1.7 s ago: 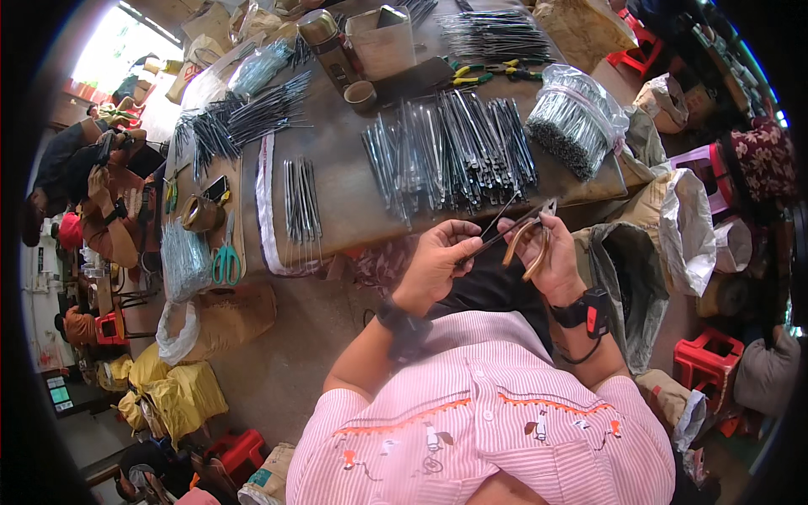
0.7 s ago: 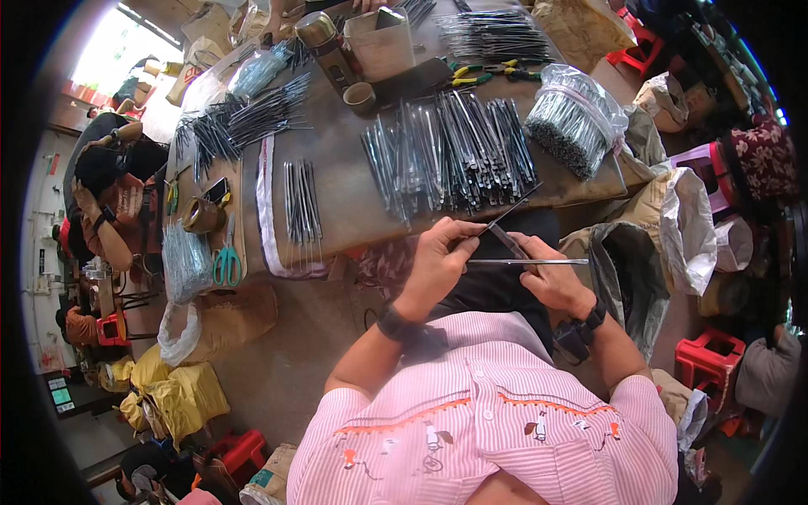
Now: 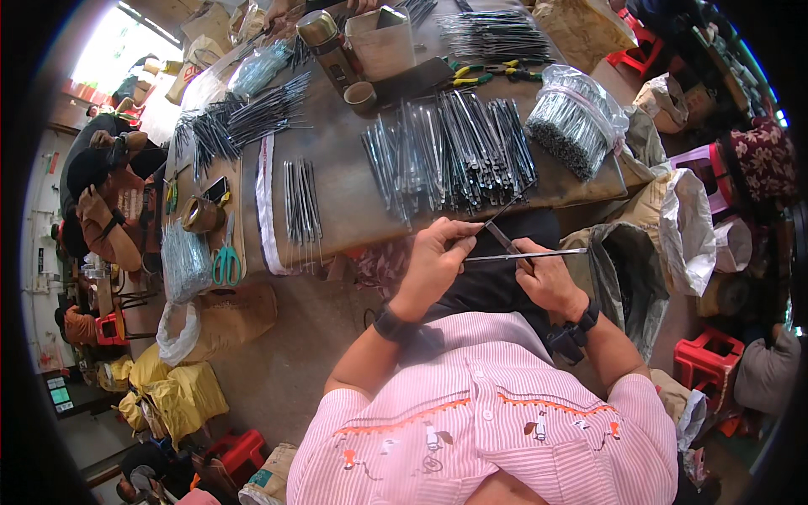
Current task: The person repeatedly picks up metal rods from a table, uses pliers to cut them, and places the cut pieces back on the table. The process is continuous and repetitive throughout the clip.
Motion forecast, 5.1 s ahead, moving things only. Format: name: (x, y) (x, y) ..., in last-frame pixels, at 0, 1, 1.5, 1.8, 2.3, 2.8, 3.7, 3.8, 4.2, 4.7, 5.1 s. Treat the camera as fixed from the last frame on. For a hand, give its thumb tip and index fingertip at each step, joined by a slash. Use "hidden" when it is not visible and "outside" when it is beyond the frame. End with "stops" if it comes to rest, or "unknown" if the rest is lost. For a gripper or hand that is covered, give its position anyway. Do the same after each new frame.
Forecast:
brown-handled pliers: (509, 246) (501, 235) (496, 242) (495, 242) (501, 238) (567, 208) (620, 183) (622, 184) (614, 181) (589, 196) (552, 217)
jointed metal rod: (510, 255) (284, 201) (289, 196) (287, 197) (287, 201) hidden hidden hidden hidden hidden hidden
grooved metal rod: hidden hidden hidden hidden (379, 170) (379, 184) (399, 187) (395, 189) (398, 194) (433, 196) (460, 210)
thin metal rod: hidden hidden hidden hidden hidden hidden hidden hidden (596, 170) (575, 185) (506, 225)
left hand: (476, 243)/(481, 230) (288, 225)/(284, 226) (295, 226)/(290, 224) (295, 224)/(288, 221) (394, 198)/(381, 190) (372, 217)/(371, 210) (408, 238)/(403, 227) (401, 241)/(396, 229) (413, 247)/(408, 234) (454, 249)/(449, 237) (476, 246)/(472, 236)
right hand: (524, 270)/(515, 251) (509, 266)/(495, 247) (505, 271)/(492, 255) (504, 271)/(491, 253) (508, 270)/(493, 251) (569, 220)/(556, 210) (600, 174)/(605, 175) (603, 177)/(607, 177) (614, 159)/(607, 156) (585, 176)/(583, 173) (524, 216)/(525, 213)

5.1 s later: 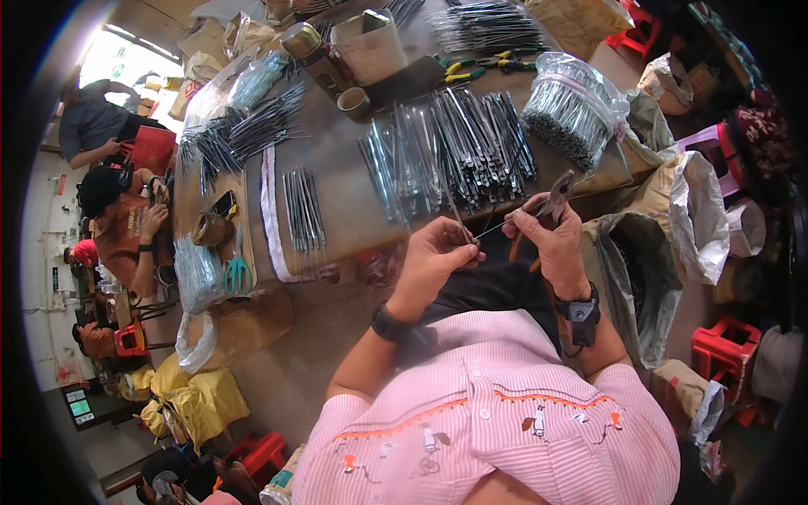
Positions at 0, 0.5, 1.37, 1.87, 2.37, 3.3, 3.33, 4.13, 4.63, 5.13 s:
brown-handled pliers: (549, 212) (520, 220) (523, 213) (534, 229) (521, 244) (512, 242) (510, 241) (485, 225) (515, 220) (608, 204)
grooved metal rod: (454, 211) (448, 214) (474, 220) (490, 229) (521, 275) (520, 226) (499, 222) (317, 203) stops
thin metal rod: (502, 223) (520, 212) (497, 230) (497, 222) (507, 209) (498, 211) (495, 213) hidden hidden hidden
left hand: (473, 246)/(469, 236) (468, 249)/(465, 238) (482, 260)/(485, 248) (478, 244)/(477, 238) (475, 243)/(482, 230) (476, 246)/(469, 221) (473, 247)/(464, 221) (330, 232)/(319, 228) (383, 210)/(370, 206) (372, 214)/(375, 216)
right hand: (520, 213)/(522, 210) (489, 229)/(493, 219) (500, 219)/(500, 213) (533, 209)/(516, 215) (521, 279)/(507, 238) (527, 262)/(517, 247) (525, 262)/(516, 247) (494, 253)/(478, 233) (518, 254)/(502, 234) (609, 206)/(601, 195)

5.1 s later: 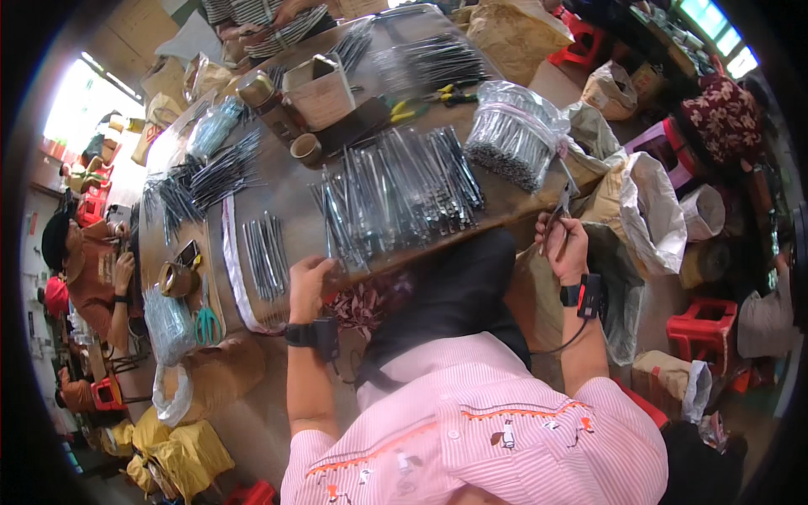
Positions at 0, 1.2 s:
brown-handled pliers: (557, 220) (558, 189)
left hand: (331, 257)/(334, 259) (342, 278)/(342, 263)
right hand: (557, 221)/(548, 212) (557, 170)/(552, 171)

